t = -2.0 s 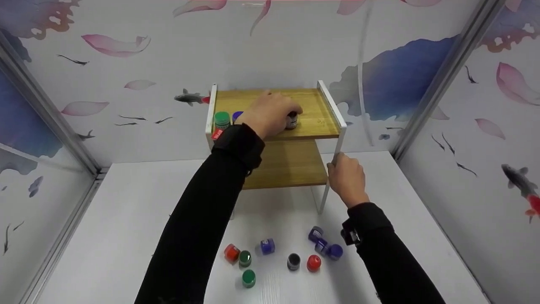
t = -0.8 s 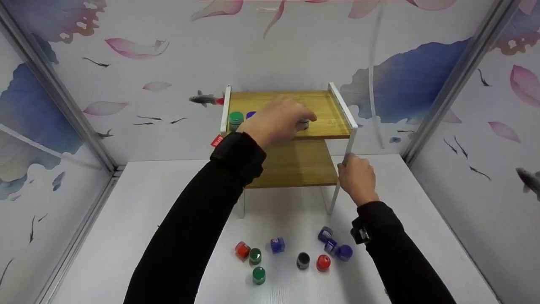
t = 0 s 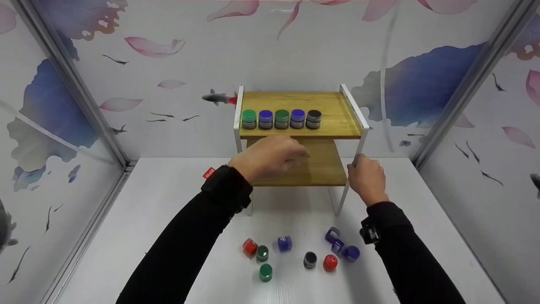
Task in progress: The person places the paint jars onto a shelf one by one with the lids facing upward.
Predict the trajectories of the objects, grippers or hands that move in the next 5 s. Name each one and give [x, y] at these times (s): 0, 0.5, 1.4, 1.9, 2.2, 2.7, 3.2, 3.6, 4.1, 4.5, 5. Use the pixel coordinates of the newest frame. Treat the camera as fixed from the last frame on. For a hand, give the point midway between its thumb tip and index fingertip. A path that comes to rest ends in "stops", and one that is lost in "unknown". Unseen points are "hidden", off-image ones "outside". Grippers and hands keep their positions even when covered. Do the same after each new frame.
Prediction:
orange-red paint jar: [250, 247] [250, 247] [250, 247] [250, 249] [250, 250] [251, 243] [251, 241] [252, 241] [252, 241] [252, 240] [254, 235]
left hand: [307, 162] [285, 192] [257, 240] [254, 249] [254, 250] [258, 243] [261, 243] [262, 243] [262, 242] [262, 242] [264, 236]

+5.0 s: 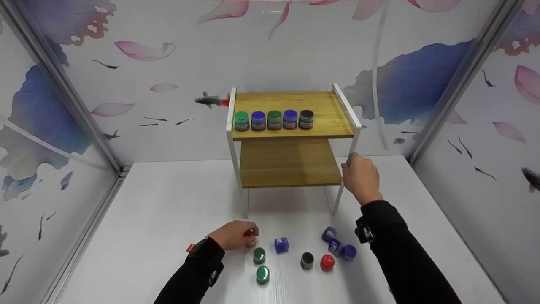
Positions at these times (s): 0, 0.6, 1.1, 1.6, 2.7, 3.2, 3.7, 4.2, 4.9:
orange-red paint jar: [250, 237] [255, 229] [266, 219] [281, 209] [312, 183] [328, 169] [334, 147] [329, 118] [325, 119]
left hand: [261, 238] [268, 231] [277, 222] [291, 214] [324, 187] [340, 173] [346, 151] [341, 122] [334, 119]

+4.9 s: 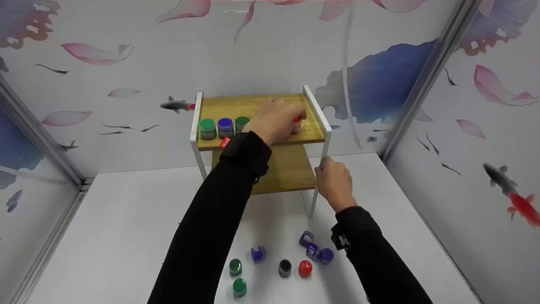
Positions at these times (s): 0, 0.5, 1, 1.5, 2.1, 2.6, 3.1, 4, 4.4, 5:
left hand: [304, 124] [306, 121] [292, 126] [276, 148] [247, 178] [227, 201] [210, 210] [235, 246] [246, 267] [243, 258]

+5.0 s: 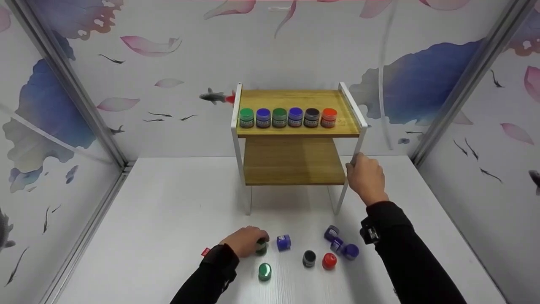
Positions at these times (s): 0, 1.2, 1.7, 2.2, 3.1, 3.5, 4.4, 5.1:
dark green paint jar: [262, 247] [266, 246] [265, 241] [265, 231] [284, 210] [303, 196] [338, 152] [352, 117]
left hand: [269, 244] [274, 248] [274, 243] [275, 232] [294, 212] [313, 200] [347, 156] [360, 119]

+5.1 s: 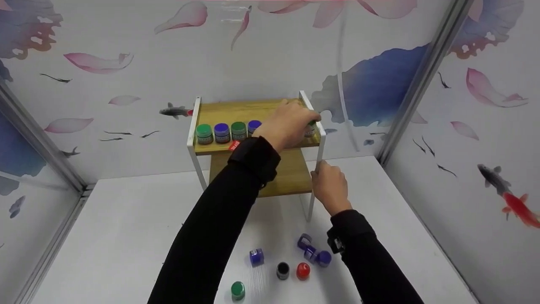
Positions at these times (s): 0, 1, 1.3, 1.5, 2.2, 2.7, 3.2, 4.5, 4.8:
left hand: [317, 128] [311, 125] [310, 125] [310, 132] [284, 158] [248, 186] [201, 179] [207, 165] [208, 164]
right hand: [318, 175] [318, 174] [319, 174] [319, 174] [320, 174] [320, 175] [320, 200] [256, 269] [240, 288]

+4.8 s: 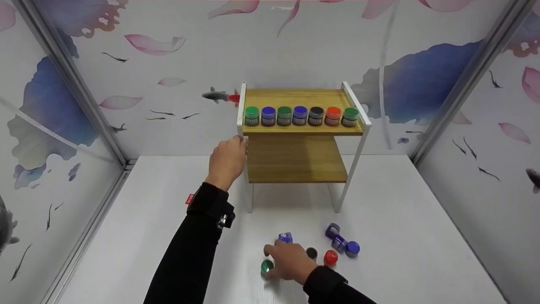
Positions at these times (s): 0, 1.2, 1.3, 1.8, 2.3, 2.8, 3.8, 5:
bright green paint jar: [267, 269] [272, 260] [272, 259] [272, 260] [274, 251] [275, 225] [269, 178] [255, 170]
right hand: [270, 266] [272, 264] [272, 262] [276, 261] [276, 251] [277, 225] [273, 180] [259, 168]

